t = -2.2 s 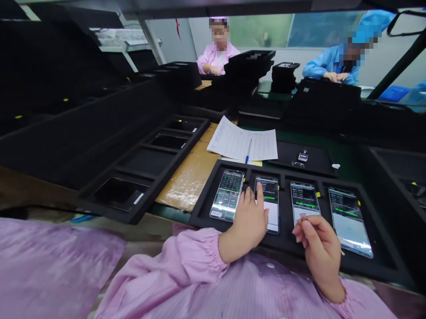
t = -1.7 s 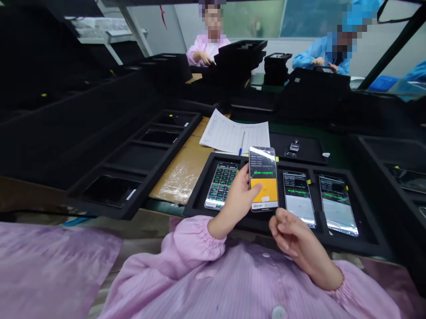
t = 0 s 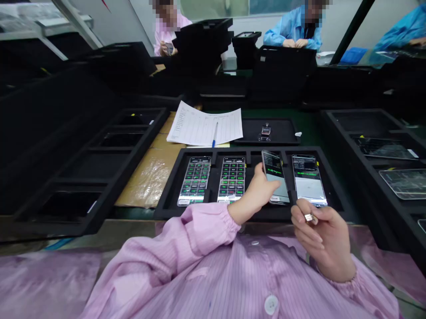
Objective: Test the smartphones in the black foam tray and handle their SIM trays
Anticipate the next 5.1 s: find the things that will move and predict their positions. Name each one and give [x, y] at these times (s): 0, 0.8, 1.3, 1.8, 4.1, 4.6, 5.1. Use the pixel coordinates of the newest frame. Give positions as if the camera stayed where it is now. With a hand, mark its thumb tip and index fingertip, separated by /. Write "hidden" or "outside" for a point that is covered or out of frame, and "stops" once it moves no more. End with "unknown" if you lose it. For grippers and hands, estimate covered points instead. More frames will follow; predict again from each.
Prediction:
smartphone with yellow tag: [276, 177] [263, 153] [266, 180] stops
smartphone with yellow tag: [309, 180] [309, 180] [309, 180] [315, 179] hidden hidden [229, 171]
small metal plug: [309, 217] [302, 213] [342, 211] hidden hidden hidden hidden
left hand: [277, 184]/[268, 165] [269, 167]/[258, 145] [301, 198]/[298, 167] [325, 184]/[314, 171] [172, 184]/[182, 170] [164, 191]/[178, 177] [156, 182]/[166, 175]
right hand: [310, 212]/[315, 224] [307, 211]/[307, 222] [344, 206]/[344, 223] [327, 228]/[333, 236] unknown

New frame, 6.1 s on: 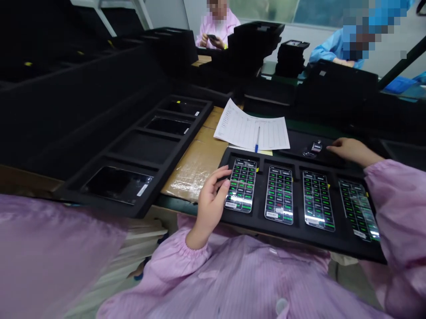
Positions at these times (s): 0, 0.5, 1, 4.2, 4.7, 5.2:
left hand: [230, 180]/[232, 173] [232, 180]/[234, 173] [222, 173]/[221, 165] [247, 182]/[229, 147] [251, 198]/[229, 151] [248, 170]/[226, 148]

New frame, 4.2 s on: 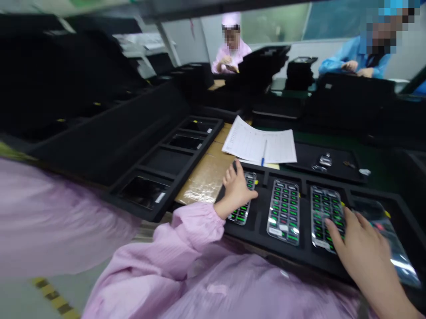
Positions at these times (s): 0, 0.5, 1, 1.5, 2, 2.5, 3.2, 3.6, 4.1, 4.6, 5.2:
left hand: [254, 196]/[238, 162] [258, 214]/[238, 166] [255, 184]/[235, 163] [246, 170]/[234, 159] [230, 191]/[221, 174] [229, 192]/[222, 176] [233, 196]/[232, 180] [241, 205]/[249, 193] [243, 213]/[251, 200] [244, 208]/[248, 188] [244, 206]/[251, 183]
right hand: [340, 226]/[353, 213] [229, 213]/[228, 172] unknown

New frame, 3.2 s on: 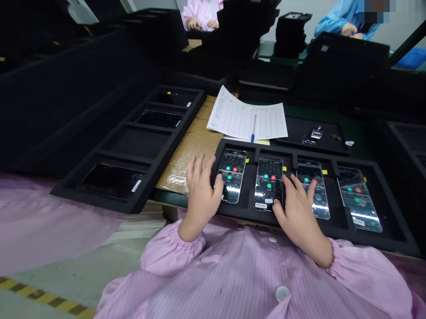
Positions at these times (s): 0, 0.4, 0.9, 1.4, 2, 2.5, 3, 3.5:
left hand: [219, 175]/[217, 159] [230, 183]/[237, 171] [232, 191]/[240, 178] [232, 186]/[236, 165] [233, 185]/[239, 160] [232, 185]/[239, 161] [231, 186]/[236, 163] [229, 187]/[235, 166]
right hand: [278, 198]/[280, 177] [286, 194]/[281, 181] [305, 198]/[298, 187] [339, 195]/[331, 181] [388, 212]/[375, 200] [342, 205]/[328, 192] [335, 203]/[332, 184] [309, 206]/[304, 185]

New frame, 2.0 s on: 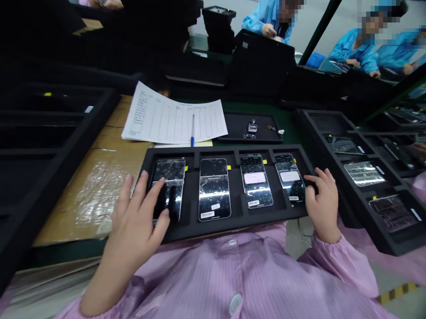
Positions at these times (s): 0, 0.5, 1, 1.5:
right hand: [311, 187]/[303, 178] [279, 192]/[269, 183] [274, 192]/[270, 175] [251, 203]/[244, 184]

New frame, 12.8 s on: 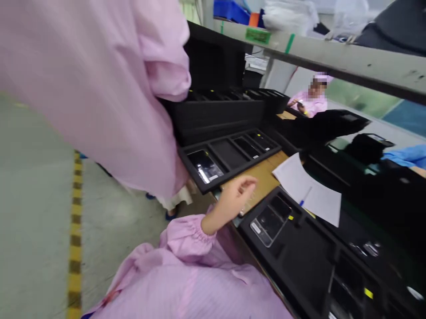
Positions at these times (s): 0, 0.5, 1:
smartphone with dark screen and white label: [205, 166] [209, 171] [256, 166]
left hand: [254, 185]/[256, 183] [205, 151]/[202, 151] [247, 154]/[250, 136]

